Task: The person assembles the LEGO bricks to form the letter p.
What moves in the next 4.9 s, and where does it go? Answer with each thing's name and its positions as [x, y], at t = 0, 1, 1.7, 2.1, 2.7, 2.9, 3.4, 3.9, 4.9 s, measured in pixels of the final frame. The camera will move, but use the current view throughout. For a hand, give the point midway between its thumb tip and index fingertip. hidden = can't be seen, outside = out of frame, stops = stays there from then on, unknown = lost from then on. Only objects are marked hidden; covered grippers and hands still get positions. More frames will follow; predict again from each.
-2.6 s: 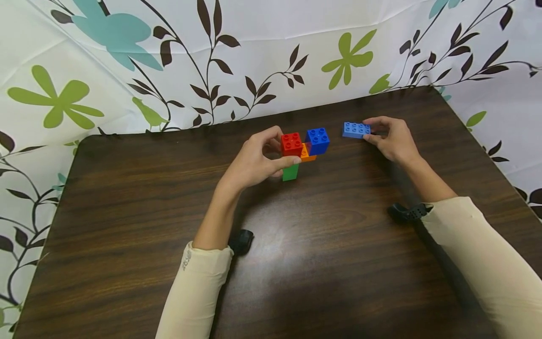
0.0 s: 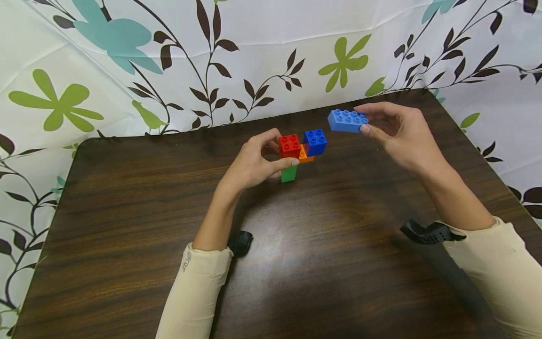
light blue LEGO brick: [347, 121] [314, 130] [303, 135] [302, 136] [300, 136] [300, 136] [299, 137] [299, 137] [298, 130]
right hand: [360, 117] [325, 128] [313, 133] [311, 133] [310, 133] [310, 135] [308, 133] [308, 135] [313, 133]

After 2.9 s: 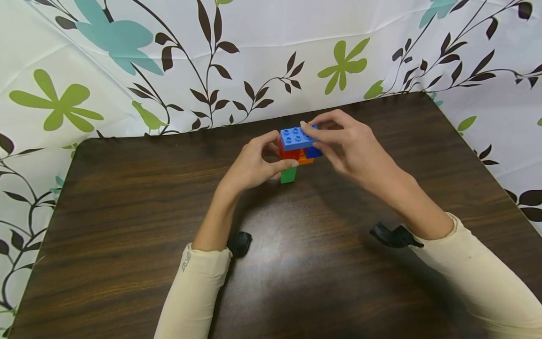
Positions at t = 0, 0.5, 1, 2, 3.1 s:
light blue LEGO brick: [300, 137] [299, 138] [299, 138] [298, 131] [283, 125]
green, orange, red and blue LEGO assembly: [297, 156] [297, 157] [297, 157] [294, 157] [283, 155]
left hand: [291, 157] [291, 157] [291, 158] [283, 155] [270, 153]

